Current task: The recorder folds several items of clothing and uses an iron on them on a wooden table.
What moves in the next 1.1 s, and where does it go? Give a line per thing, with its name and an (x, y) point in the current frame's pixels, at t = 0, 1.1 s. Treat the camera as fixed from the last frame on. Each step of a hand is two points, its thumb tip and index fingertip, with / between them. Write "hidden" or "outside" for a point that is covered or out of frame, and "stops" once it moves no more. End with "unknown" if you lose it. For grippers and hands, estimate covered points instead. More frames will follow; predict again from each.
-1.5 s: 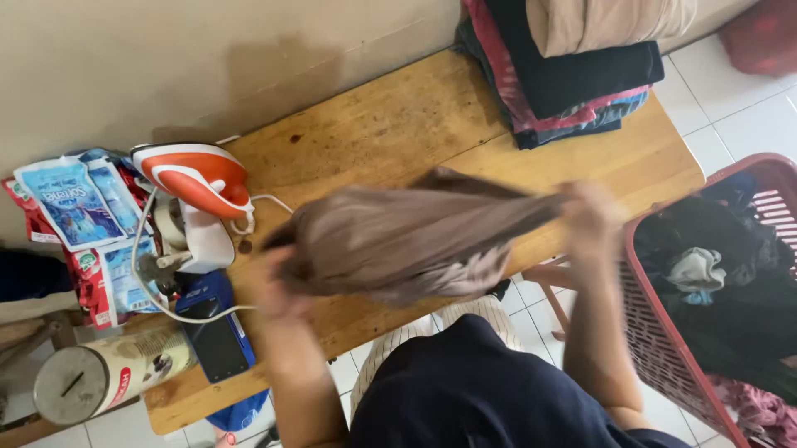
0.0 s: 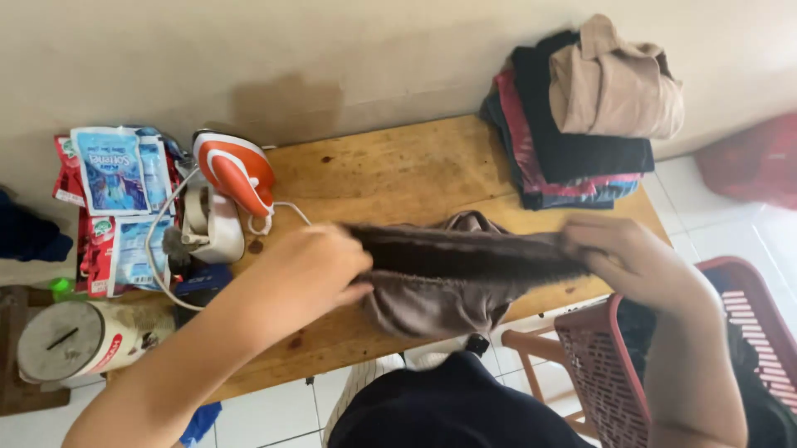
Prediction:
brown garment: (448, 274) (406, 252)
left hand: (367, 296)/(349, 279) (330, 273)/(303, 257)
right hand: (595, 257)/(578, 252) (496, 246)/(498, 247)

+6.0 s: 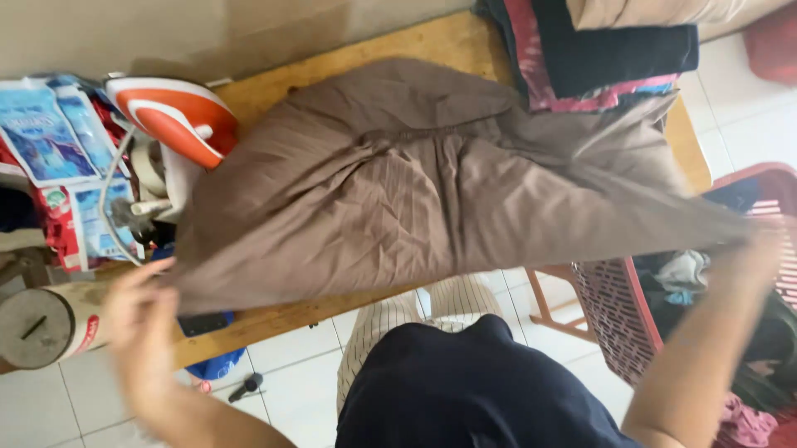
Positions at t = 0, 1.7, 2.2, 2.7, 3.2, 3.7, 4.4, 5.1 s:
brown garment: (417, 193) (421, 216) (401, 350) (457, 278) (331, 123) (407, 82) (400, 166) (371, 162)
left hand: (174, 294)/(163, 295) (102, 278)/(79, 267) unknown

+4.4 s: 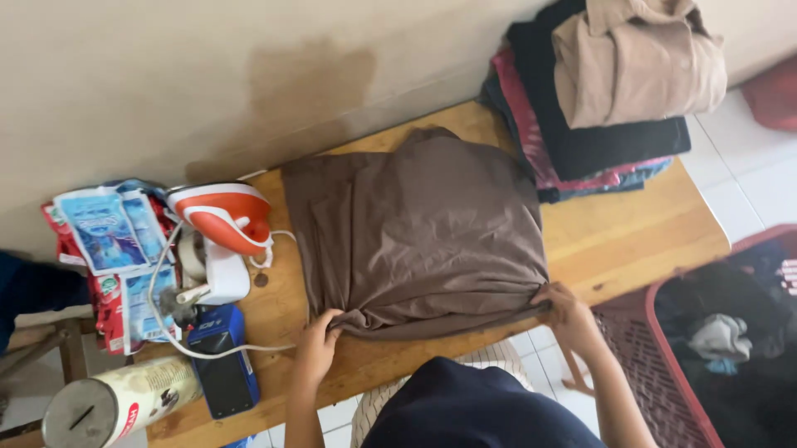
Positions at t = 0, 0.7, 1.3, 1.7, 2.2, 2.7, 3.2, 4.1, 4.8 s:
brown garment: (423, 236) (397, 237) (348, 249) (420, 240) (445, 252) (433, 253) (438, 249) (438, 234) (474, 232)
left hand: (339, 326)/(339, 308) (348, 334)/(348, 321) (354, 338)/(339, 317) (359, 302)/(364, 287) (359, 290)/(373, 272) (393, 359)/(403, 338) (375, 324)/(351, 303) (350, 293)/(324, 281) (427, 241)/(421, 221)
right hand: (548, 312)/(540, 295) (472, 221)/(464, 210) (360, 250)/(341, 225) (457, 269)/(452, 233) (495, 282)/(497, 248) (554, 217)/(550, 192) (493, 191)/(502, 172) (408, 352)/(381, 307) (520, 249)/(499, 249)

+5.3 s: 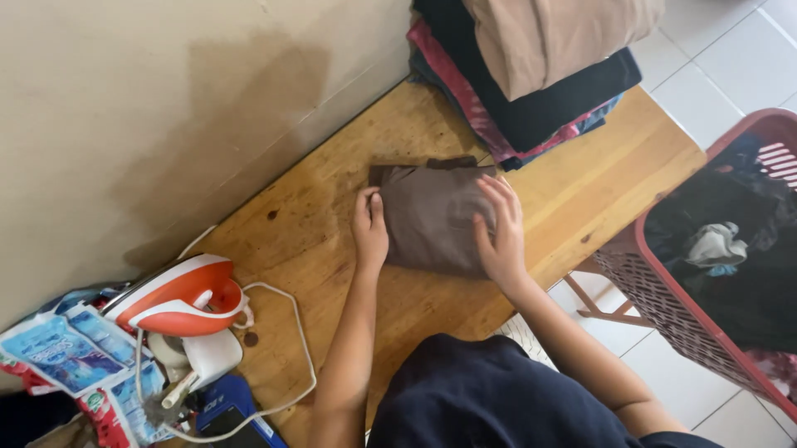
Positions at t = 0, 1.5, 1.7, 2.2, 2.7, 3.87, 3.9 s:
brown garment: (433, 218) (380, 238) (398, 243) (368, 237) (377, 224) (366, 245) (366, 245)
orange and white iron: (181, 296) (181, 296) (181, 296) (178, 288) (358, 279) (394, 222) (392, 216)
left hand: (377, 195)/(380, 191) (371, 249)/(343, 224) (370, 264)/(343, 242) (324, 263)/(299, 248) (335, 266)/(311, 247) (350, 265)/(321, 248) (350, 265)/(321, 248)
right hand: (480, 210)/(486, 180) (372, 231)/(359, 198) (334, 263)/(316, 245) (248, 329)/(232, 307) (377, 265)/(385, 265) (407, 201)/(426, 212) (403, 196)/(423, 209)

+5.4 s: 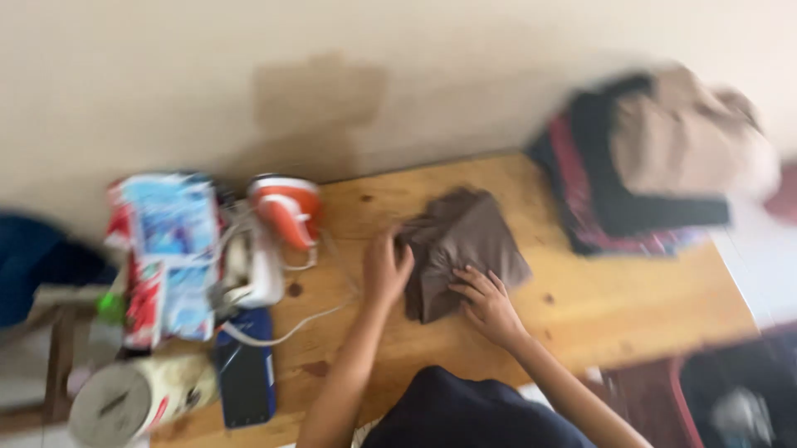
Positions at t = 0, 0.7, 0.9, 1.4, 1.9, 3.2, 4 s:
brown garment: (461, 251) (523, 298) (574, 310) (656, 279) (723, 260) (763, 299) (763, 299)
black pants with yellow stripe: hidden hidden hidden (671, 330) (671, 330) (720, 370) (666, 295)
left hand: (409, 251)/(396, 229) (483, 303)/(471, 289) (534, 307)/(525, 292) (599, 264)/(592, 255) (654, 256)/(640, 237) outside (676, 332)/(726, 337)
right hand: (462, 305)/(453, 285) (529, 328)/(523, 318) (568, 342)/(564, 333) (646, 314)/(644, 305) (744, 338)/(780, 325) outside outside

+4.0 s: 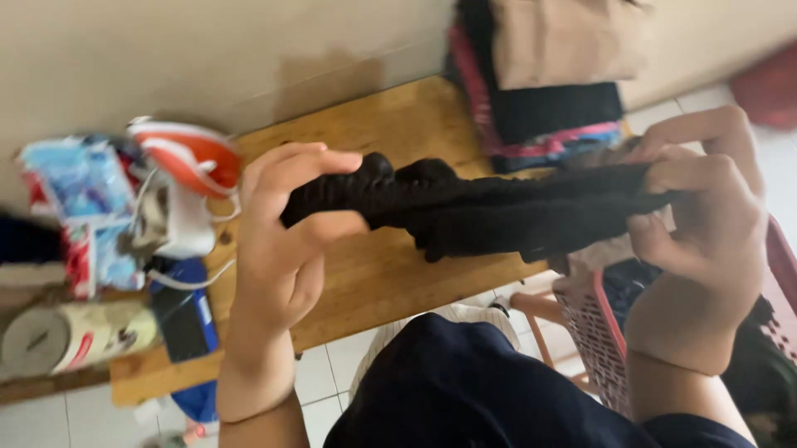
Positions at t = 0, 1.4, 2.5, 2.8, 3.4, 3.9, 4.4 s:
black pants with yellow stripe: (479, 212) (420, 283) (444, 267) (396, 226) (392, 195) (396, 224) (397, 210)
left hand: (339, 213)/(360, 209) (155, 424)/(116, 357) (216, 345)/(152, 338) (276, 178)/(249, 160) (359, 301)/(369, 277) (380, 323)/(376, 305) (353, 273)/(350, 255)
right hand: (629, 204)/(648, 179) (545, 224)/(537, 191) (581, 233)/(573, 213) (480, 114)/(486, 100) (475, 259)/(468, 254) (459, 290)/(443, 283) (454, 238)/(452, 229)

